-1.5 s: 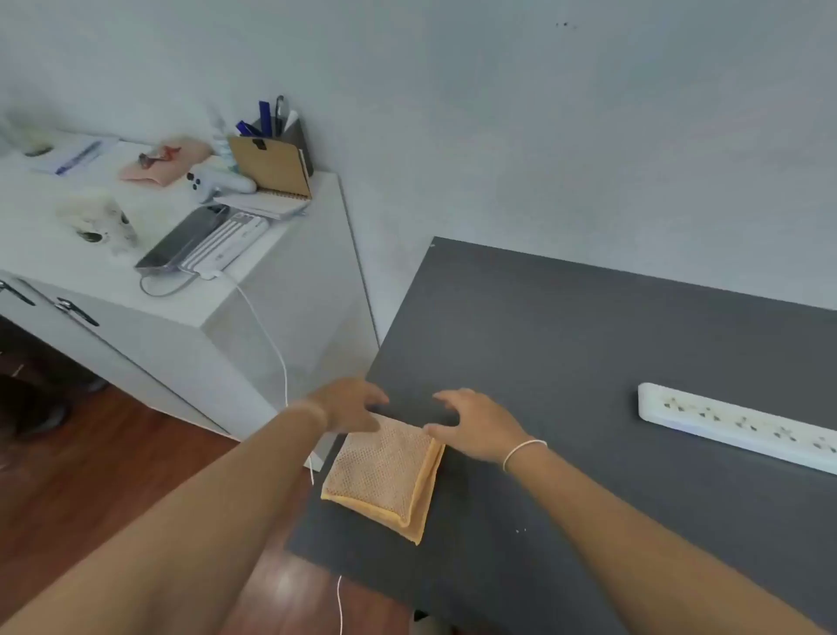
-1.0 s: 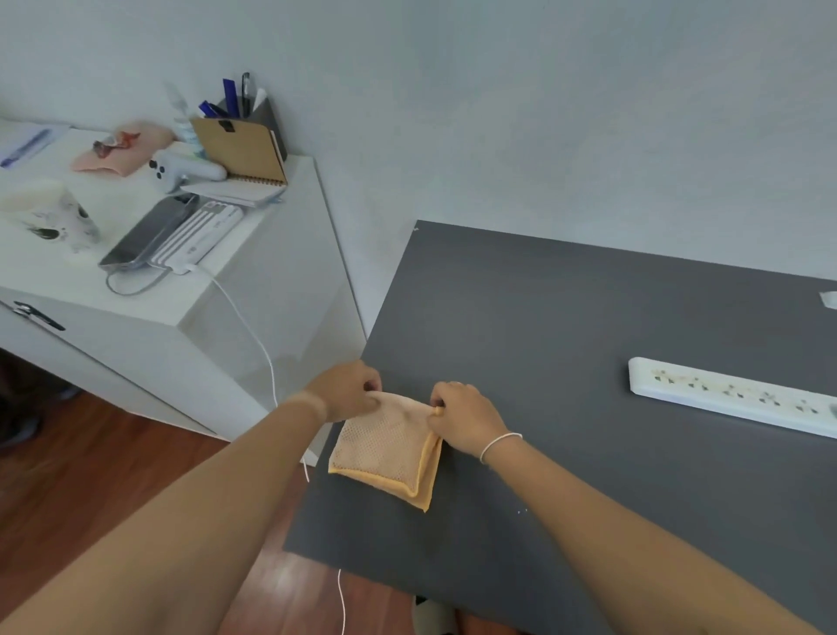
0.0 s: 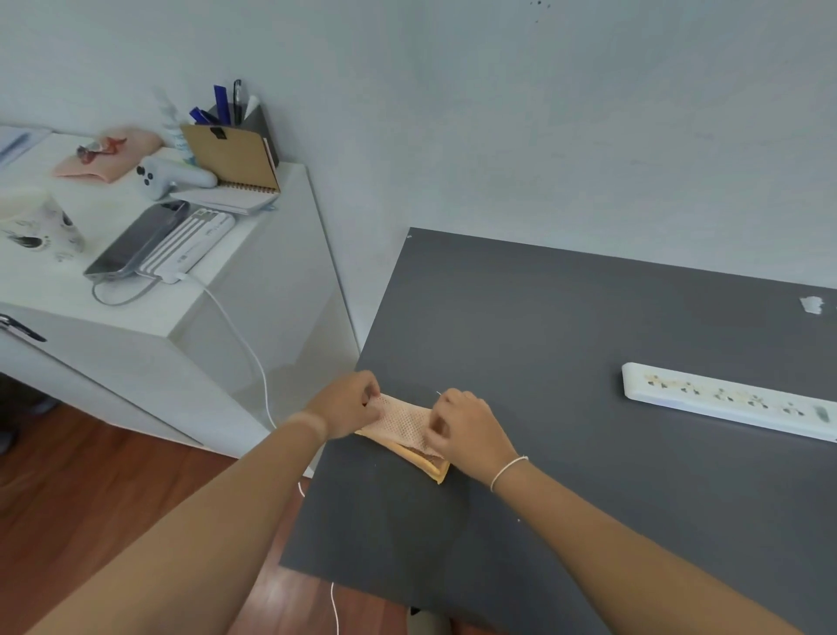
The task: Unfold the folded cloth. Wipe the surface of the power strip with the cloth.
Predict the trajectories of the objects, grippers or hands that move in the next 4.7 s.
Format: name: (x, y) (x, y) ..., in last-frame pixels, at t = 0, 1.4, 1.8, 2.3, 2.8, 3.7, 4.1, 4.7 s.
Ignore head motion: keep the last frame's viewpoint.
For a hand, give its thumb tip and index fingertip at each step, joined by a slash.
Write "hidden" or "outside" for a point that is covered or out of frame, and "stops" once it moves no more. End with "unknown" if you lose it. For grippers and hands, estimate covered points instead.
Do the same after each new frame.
orange cloth: (405, 432) (686, 364) (784, 382) (713, 347) (670, 363) (675, 404) (684, 408) (774, 415)
white power strip: (743, 403) (743, 403) (743, 403) (743, 403) (737, 404) (735, 403) (735, 402) (721, 405)
left hand: (378, 410)/(379, 400) (673, 311)/(676, 301) (746, 332)/(741, 325) (650, 402)/(632, 350) (640, 397)/(630, 359) stops
right hand: (425, 422)/(432, 423) (678, 344)/(672, 346) (771, 364)/(749, 337) (730, 348)/(693, 333) (695, 383)/(653, 358) (692, 399)/(655, 393) (696, 398)/(655, 395) (746, 374)/(704, 373)

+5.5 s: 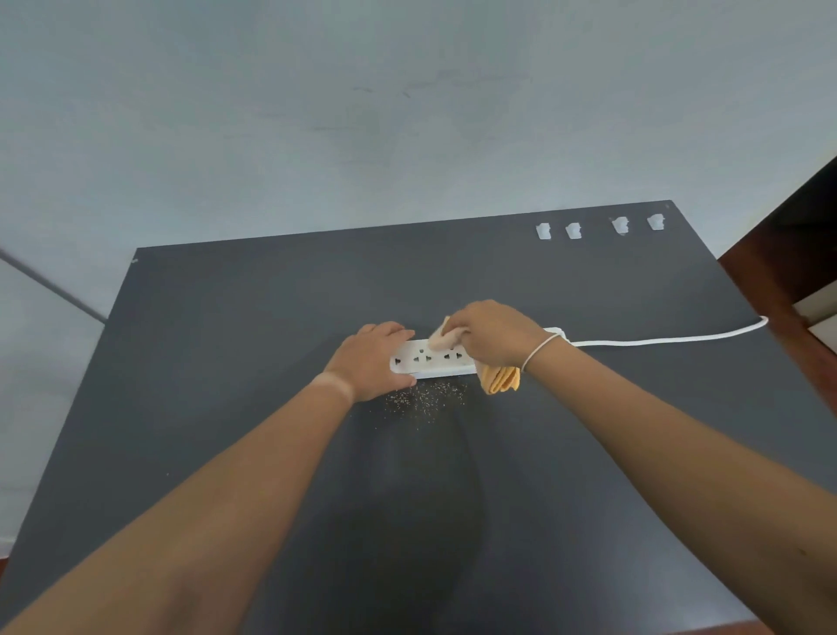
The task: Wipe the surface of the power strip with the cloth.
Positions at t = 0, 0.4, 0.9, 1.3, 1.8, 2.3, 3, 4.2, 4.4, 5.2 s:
orange cloth: (489, 371) (519, 380) (534, 374) (552, 372) (572, 369) (580, 365) (564, 360) (584, 372) (577, 348) (475, 316)
white power strip: (464, 356) (480, 353) (494, 351) (506, 347) (519, 344) (520, 343) (516, 346) (523, 347) (522, 346) (495, 346)
left hand: (415, 377)/(412, 326) (422, 372)/(423, 331) (421, 373)/(423, 333) (451, 369)/(449, 328) (452, 366)/(454, 332) (454, 366)/(453, 331) (453, 366)/(453, 331) (454, 367)/(453, 330) (455, 365)/(453, 329) (382, 377)/(380, 330)
right hand: (467, 334)/(444, 336) (479, 353)/(468, 355) (502, 345)/(491, 349) (513, 345)/(503, 351) (528, 345)/(522, 348) (541, 335)/(529, 340) (538, 324)/(514, 331) (571, 345)/(539, 351) (579, 308)/(546, 302) (504, 309)/(472, 312)

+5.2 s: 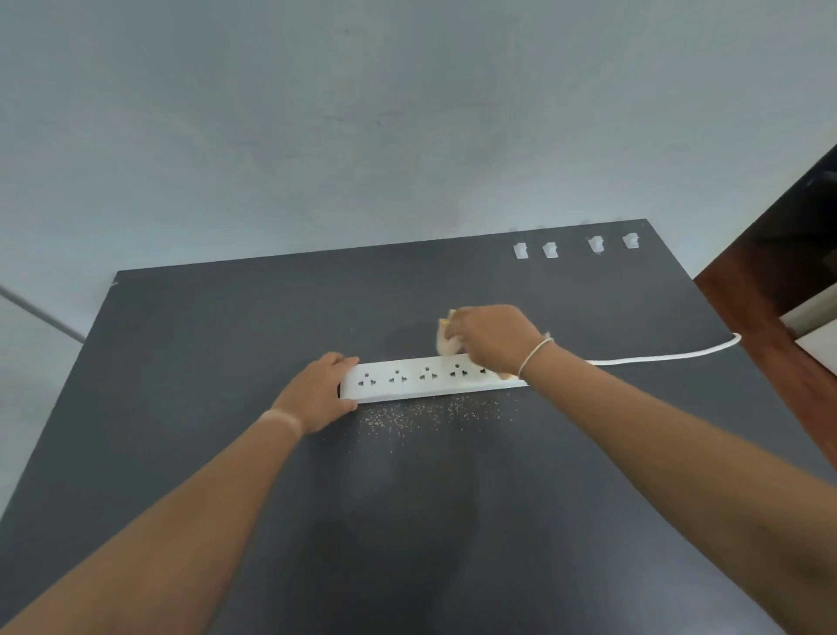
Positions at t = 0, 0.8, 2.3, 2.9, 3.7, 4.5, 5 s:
orange cloth: (449, 338) (445, 360) (383, 421) (441, 415) (499, 412) (545, 413) (551, 415)
left hand: (356, 400)/(356, 352) (356, 402)/(353, 356) (340, 401)/(342, 363) (354, 371)/(359, 346) (380, 395)/(386, 352) (414, 390)/(416, 349) (428, 384)/(432, 355)
right hand: (477, 330)/(446, 333) (466, 352)/(439, 362) (366, 382)/(347, 388) (436, 373)/(411, 376) (493, 370)/(467, 376) (531, 364)/(513, 364) (540, 368)/(518, 361)

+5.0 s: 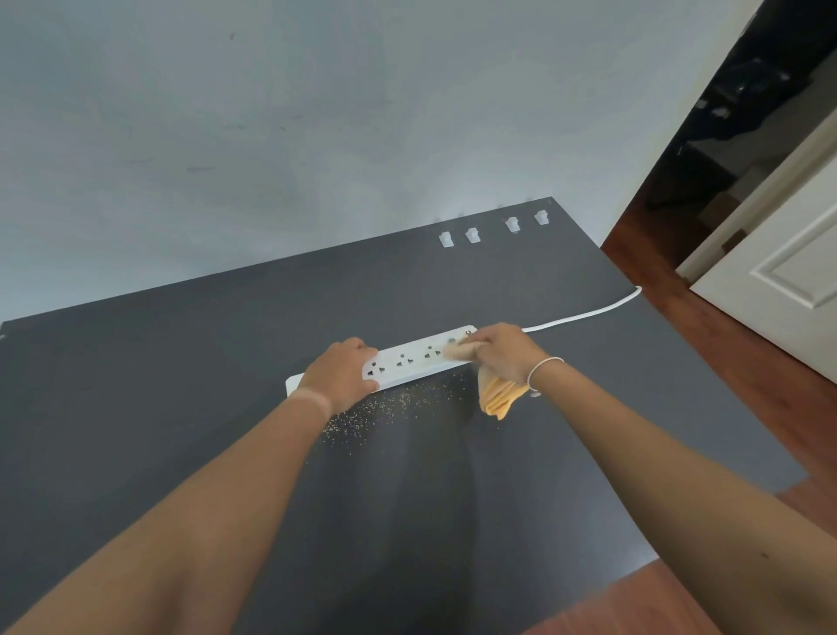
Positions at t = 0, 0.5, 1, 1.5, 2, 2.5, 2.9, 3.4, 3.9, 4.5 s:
orange cloth: (493, 386) (475, 378) (397, 389) (336, 409) (337, 415) (341, 369) (326, 376) (321, 395) (371, 375) (440, 384)
left hand: (375, 380)/(375, 351) (372, 382)/(369, 346) (312, 404)/(303, 361) (270, 416)/(263, 376) (251, 422)/(246, 385) (289, 408)/(287, 369) (295, 409)/(293, 371) (293, 408)/(293, 378) (319, 400)/(315, 361) (319, 396)/(313, 356)
right hand: (476, 344)/(456, 342) (450, 332)/(440, 332) (376, 346)/(366, 346) (325, 367)/(300, 364) (320, 370)/(295, 369) (365, 373)/(339, 367) (353, 385)/(327, 380) (343, 396)/(321, 395) (390, 373)/(371, 373) (417, 349)/(400, 353)

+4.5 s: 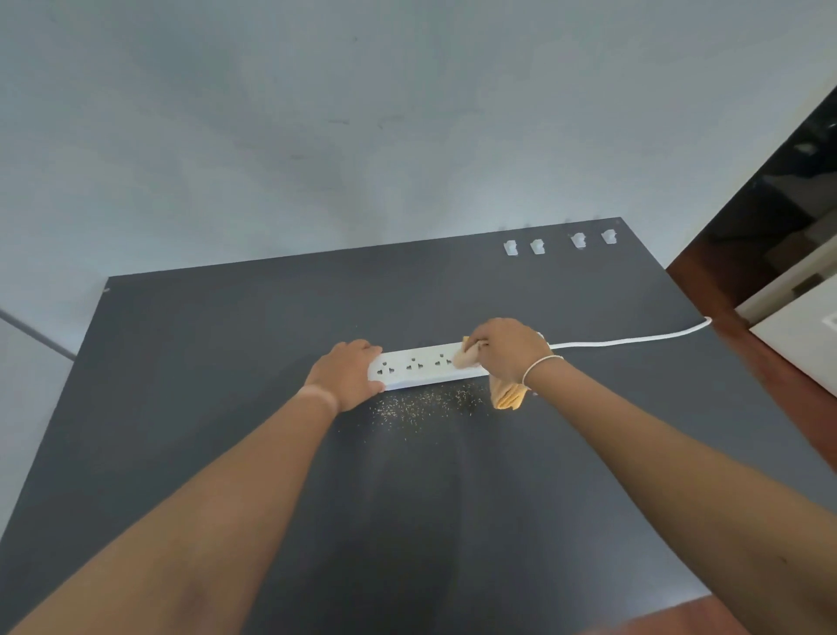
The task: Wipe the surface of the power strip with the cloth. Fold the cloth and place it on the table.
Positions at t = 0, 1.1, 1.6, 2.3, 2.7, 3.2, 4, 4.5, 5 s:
orange cloth: (502, 385) (332, 351) (268, 369) (249, 376) (250, 375) (243, 372) (129, 527) (163, 527) (155, 531)
left hand: (384, 380)/(379, 343) (292, 309)/(294, 298) (246, 328)/(236, 319) (218, 344)/(203, 333) (221, 339)/(217, 326) (199, 355)/(199, 353) (76, 533)/(76, 533) (126, 523)/(143, 492) (144, 481)/(153, 455)
right hand: (484, 348)/(465, 351) (315, 324)/(321, 270) (265, 324)/(270, 315) (241, 331)/(222, 305) (253, 324)/(253, 321) (258, 325)/(251, 325) (111, 587)/(124, 567) (174, 507)/(176, 488) (179, 473)/(185, 456)

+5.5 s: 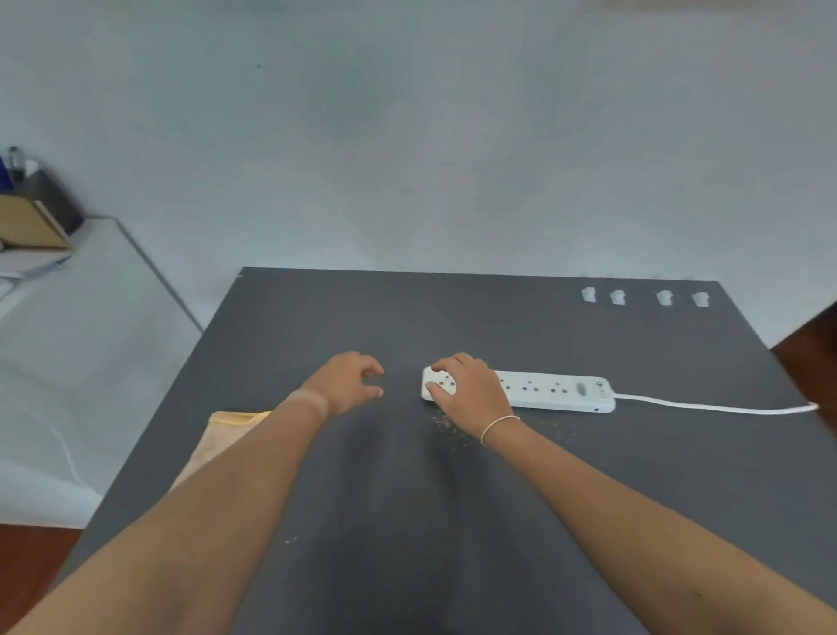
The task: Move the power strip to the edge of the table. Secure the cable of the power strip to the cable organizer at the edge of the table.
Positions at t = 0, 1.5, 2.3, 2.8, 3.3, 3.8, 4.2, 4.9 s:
white power strip: (519, 390) (512, 338) (491, 295) stops
white power cable: (717, 408) (710, 377) (672, 331) (668, 338) (646, 344) (643, 334) (645, 326) (645, 323)
left hand: (379, 391)/(379, 373) (450, 348)/(456, 322) (436, 306)/(441, 289) (521, 301)/(521, 271) (523, 302)/(522, 280) (574, 283)/(570, 277) (586, 287)/(584, 293) (582, 285)/(577, 297)
right hand: (430, 383)/(433, 370) (584, 354)/(574, 321) (548, 308)/(547, 283) (548, 305)/(554, 275) (615, 311)/(613, 313) (614, 297)/(609, 298) (610, 295)/(604, 296) (608, 289)/(601, 294)

